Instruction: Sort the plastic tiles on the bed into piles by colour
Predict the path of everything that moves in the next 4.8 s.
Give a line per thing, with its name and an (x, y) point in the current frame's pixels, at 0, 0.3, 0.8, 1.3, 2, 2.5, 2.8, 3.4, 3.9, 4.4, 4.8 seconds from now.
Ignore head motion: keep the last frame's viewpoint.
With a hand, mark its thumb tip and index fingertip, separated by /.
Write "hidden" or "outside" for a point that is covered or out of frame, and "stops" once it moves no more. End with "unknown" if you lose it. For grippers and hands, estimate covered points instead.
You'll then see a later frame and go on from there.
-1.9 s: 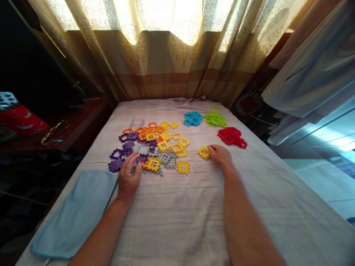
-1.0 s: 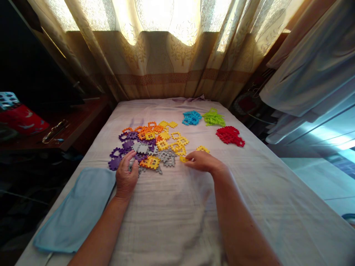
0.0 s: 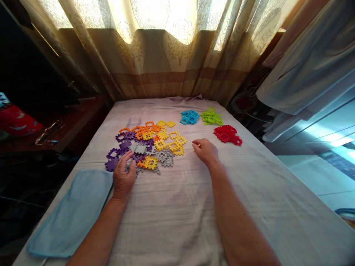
yellow plastic tile: (174, 147) (174, 147) (188, 139) (200, 143) hidden hidden hidden hidden hidden hidden hidden
yellow square tile: (179, 151) (179, 151) (179, 151) (179, 151) (176, 149) (198, 147) hidden hidden hidden hidden hidden
yellow lattice tile: (181, 141) (181, 141) (181, 141) (181, 141) (181, 141) (181, 141) (181, 141) (185, 140) (203, 147) hidden hidden
right hand: (194, 144)/(191, 143) (179, 151)/(176, 145) (189, 144)/(186, 144) (204, 144)/(202, 144) (177, 152)/(178, 152) (203, 142)/(200, 142) (194, 141)/(192, 139) (187, 145)/(188, 142) (209, 150)/(211, 149) (170, 149)/(170, 146) (158, 148)/(163, 144)

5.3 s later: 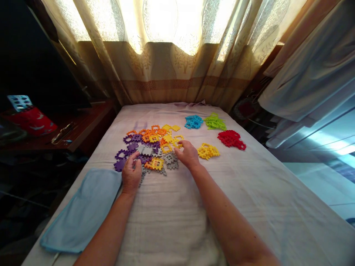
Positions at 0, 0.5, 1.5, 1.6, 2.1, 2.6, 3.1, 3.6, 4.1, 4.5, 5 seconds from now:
yellow lattice tile: (177, 145) (208, 152) hidden hidden hidden hidden hidden hidden hidden hidden hidden
yellow window tile: (157, 164) (157, 164) (156, 164) (155, 164) (197, 144) (208, 149) hidden hidden hidden hidden hidden
yellow plastic tile: (168, 138) (168, 138) (168, 138) (168, 138) (168, 138) (168, 138) (168, 138) (167, 138) (200, 144) (199, 144) hidden
right hand: (176, 148)/(177, 144) (211, 159)/(214, 154) (156, 171)/(157, 162) (155, 171)/(156, 164) (203, 143)/(202, 140) (217, 142)/(215, 143) (175, 144)/(173, 142) (167, 140)/(169, 136) (200, 144)/(201, 141) (199, 145)/(197, 143) (175, 143)/(178, 142)

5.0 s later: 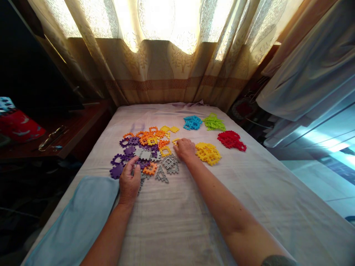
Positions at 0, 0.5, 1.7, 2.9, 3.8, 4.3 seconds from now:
yellow square frame tile: (176, 142) (213, 141) hidden hidden hidden hidden
solid yellow tile: (174, 129) (174, 129) (174, 129) (174, 129) (177, 136) (210, 135)
bunch of orange tiles: hidden (162, 142) (162, 142) (164, 152) stops
bunch of grey tiles: hidden (171, 165) (171, 165) (166, 171) (157, 167) (158, 167)
left hand: (138, 165)/(138, 158) (138, 166)/(137, 158) (137, 166)/(137, 158) (167, 183)/(168, 171) (159, 178)/(157, 169) (159, 178)/(157, 169)
right hand: (175, 146)/(177, 145) (211, 145)/(213, 143) (174, 143)/(173, 137) (158, 146)/(162, 140) (177, 140)/(176, 136) (206, 137)/(209, 136)

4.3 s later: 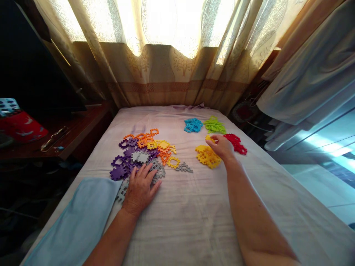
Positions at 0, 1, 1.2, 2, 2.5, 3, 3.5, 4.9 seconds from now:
yellow open frame tile: (172, 149) (172, 149) (173, 149) (176, 148) (191, 143) (206, 149) hidden hidden
right hand: (206, 140)/(209, 139) (175, 152)/(174, 148) (174, 151)/(173, 149) (179, 151)/(178, 149) (195, 148)/(195, 147) (209, 150)/(209, 149) (162, 146)/(167, 143) (170, 166)/(174, 162)

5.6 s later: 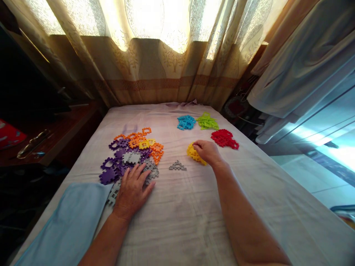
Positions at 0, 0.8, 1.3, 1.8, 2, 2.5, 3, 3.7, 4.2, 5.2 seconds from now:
small yellow tile: (150, 142) (151, 141) (153, 138) (204, 148) hidden hidden hidden hidden hidden hidden
yellow window tile: (144, 145) (144, 145) (144, 145) (144, 145) (144, 145) (144, 145) (153, 138) hidden hidden hidden
pile of yellow tiles: (196, 154) (196, 154) (196, 154) (196, 154) (196, 154) (196, 154) (196, 154) (196, 150) (180, 144) (157, 127)
right hand: (194, 146)/(192, 146) (152, 142)/(154, 139) (157, 136)/(157, 135) (205, 144)/(205, 145) (208, 140)/(206, 140) (150, 148)/(150, 142) (157, 135)/(155, 135) (192, 154)/(199, 140) (177, 149)/(181, 138) (157, 123)/(163, 118)

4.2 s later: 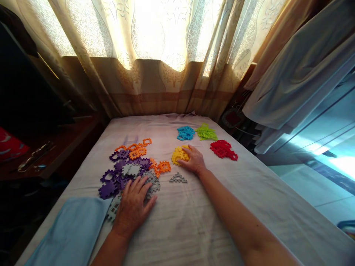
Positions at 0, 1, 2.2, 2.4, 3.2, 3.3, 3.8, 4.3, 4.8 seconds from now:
pile of yellow tiles: (181, 155) (158, 138) (163, 134) stops
bunch of orange tiles: (161, 168) (161, 168) (161, 168) (161, 168) (161, 168) (161, 168) (175, 177) (166, 181) (166, 181)
cluster of orange lattice tiles: (137, 151) (137, 151) (138, 155) (145, 157) (153, 158) (154, 158) (160, 158) stops
orange square frame tile: hidden (121, 148) (121, 148) (121, 148) (121, 148) (121, 148) (121, 148) (121, 148) (135, 147)
bunch of purple tiles: (109, 184) (109, 184) (109, 184) (109, 184) (109, 184) (109, 184) (115, 177) (119, 174) (118, 173)
bunch of grey tiles: (153, 183) (153, 183) (153, 183) (152, 185) (155, 185) (155, 182) (149, 191) stops
left hand: (153, 196)/(151, 184) (150, 197)/(151, 185) (150, 198)/(152, 188) (152, 198)/(153, 190) (159, 197)/(160, 185) (160, 192)/(160, 183) (139, 175)/(129, 169) (134, 179)/(124, 171) (137, 179)/(129, 169)
right hand: (178, 160)/(182, 149) (157, 134)/(163, 129) (132, 153)/(135, 148) (139, 152)/(141, 147) (147, 163)/(143, 157) (150, 161)/(146, 154) (172, 175)/(173, 164) (144, 147)/(147, 141) (138, 154)/(138, 150)

